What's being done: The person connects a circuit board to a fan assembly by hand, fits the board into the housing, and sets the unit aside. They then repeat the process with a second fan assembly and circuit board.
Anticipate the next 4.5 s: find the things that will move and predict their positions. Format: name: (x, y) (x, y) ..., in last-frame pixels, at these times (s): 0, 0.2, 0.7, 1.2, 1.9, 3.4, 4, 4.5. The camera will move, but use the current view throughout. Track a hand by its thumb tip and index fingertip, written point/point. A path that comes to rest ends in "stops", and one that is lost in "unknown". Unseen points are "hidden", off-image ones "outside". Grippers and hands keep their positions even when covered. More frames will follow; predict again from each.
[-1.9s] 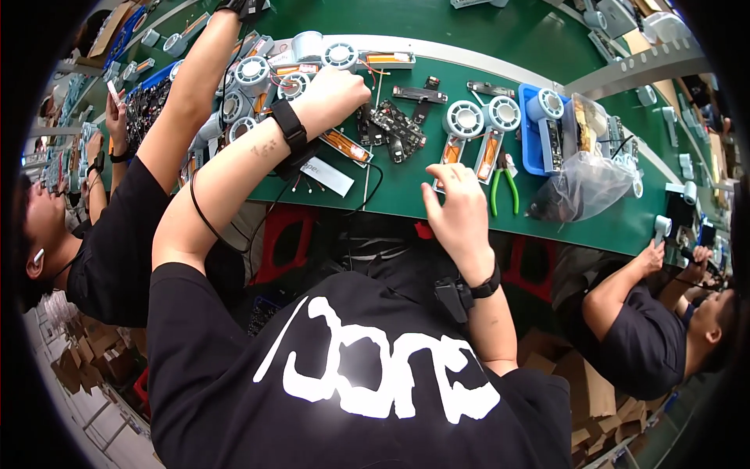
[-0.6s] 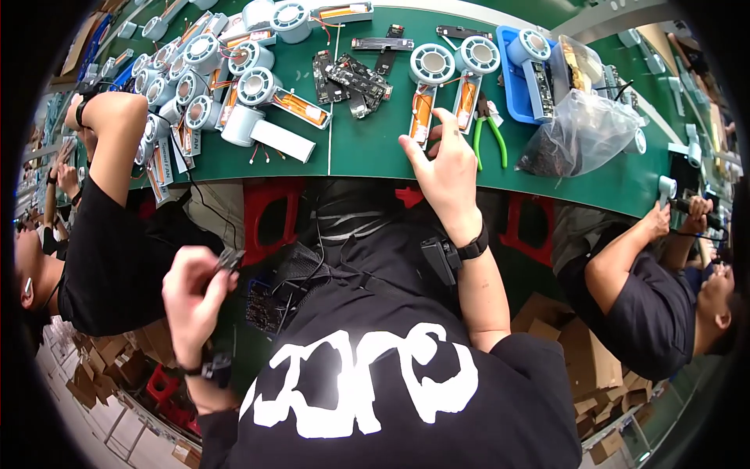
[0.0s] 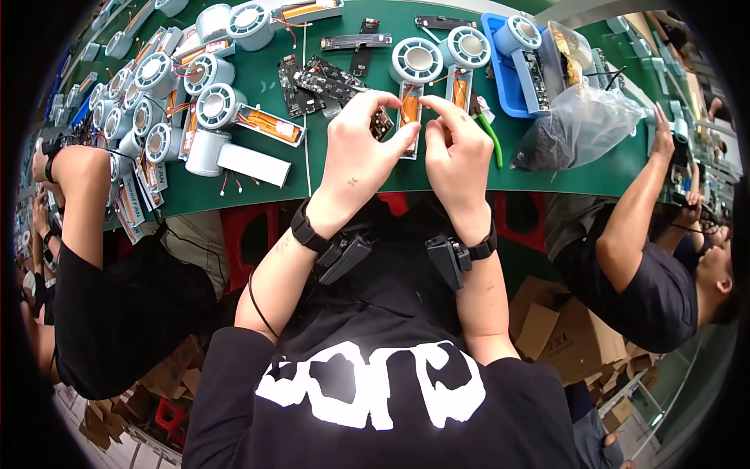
narrow black circuit board: (380, 122) (366, 116) (355, 118) (358, 119) (363, 121) (374, 118) (372, 121) (377, 123)
left hand: (404, 122)/(397, 112) (398, 108)/(391, 104) (386, 106)/(383, 103) (372, 107)/(375, 95) (358, 100)/(374, 79) (370, 140)/(384, 81) (367, 142)/(387, 85) (361, 150)/(395, 94)
right hand: (423, 118)/(426, 105) (425, 121)/(429, 111) (398, 112)/(396, 98) (401, 108)/(401, 97) (403, 99)/(400, 89) unknown

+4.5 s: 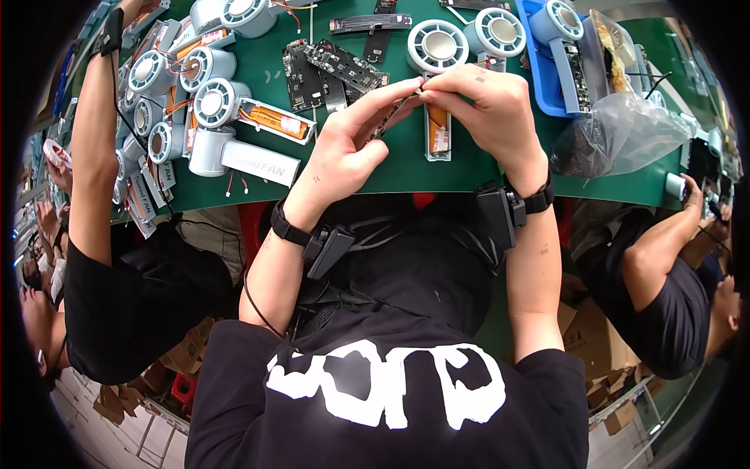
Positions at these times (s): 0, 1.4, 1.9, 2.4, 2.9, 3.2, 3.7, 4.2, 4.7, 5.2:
narrow black circuit board: (394, 115) (498, 114) (491, 92) (483, 96) (478, 127) (473, 130) (470, 113) (465, 110) (454, 115) (481, 117)
left hand: (376, 144)/(415, 82) (425, 124)/(445, 112) (422, 136)/(435, 124) (443, 94)/(444, 83) (451, 96)/(453, 86) (456, 98)/(457, 90) (445, 96)/(450, 87) (440, 97)/(443, 87) (432, 100)/(438, 86) (415, 111)/(419, 85)
right hand: (428, 95)/(429, 84) (500, 111)/(498, 70) (487, 95)/(487, 69) (483, 100)/(481, 78) (481, 113)/(461, 86) (476, 113)/(457, 85) (458, 120)/(461, 86) (458, 120)/(454, 82) (456, 123)/(445, 84) (478, 105)/(459, 79)

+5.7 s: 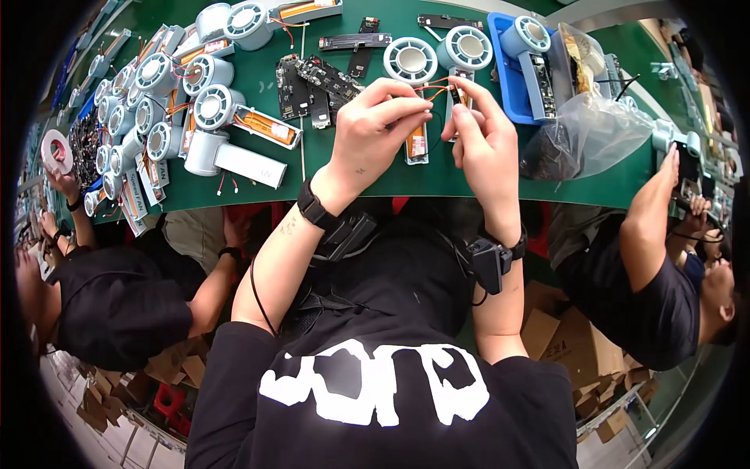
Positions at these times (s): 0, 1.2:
narrow black circuit board: (456, 106) (446, 120)
right hand: (459, 106)/(449, 81) (446, 128)/(440, 93)

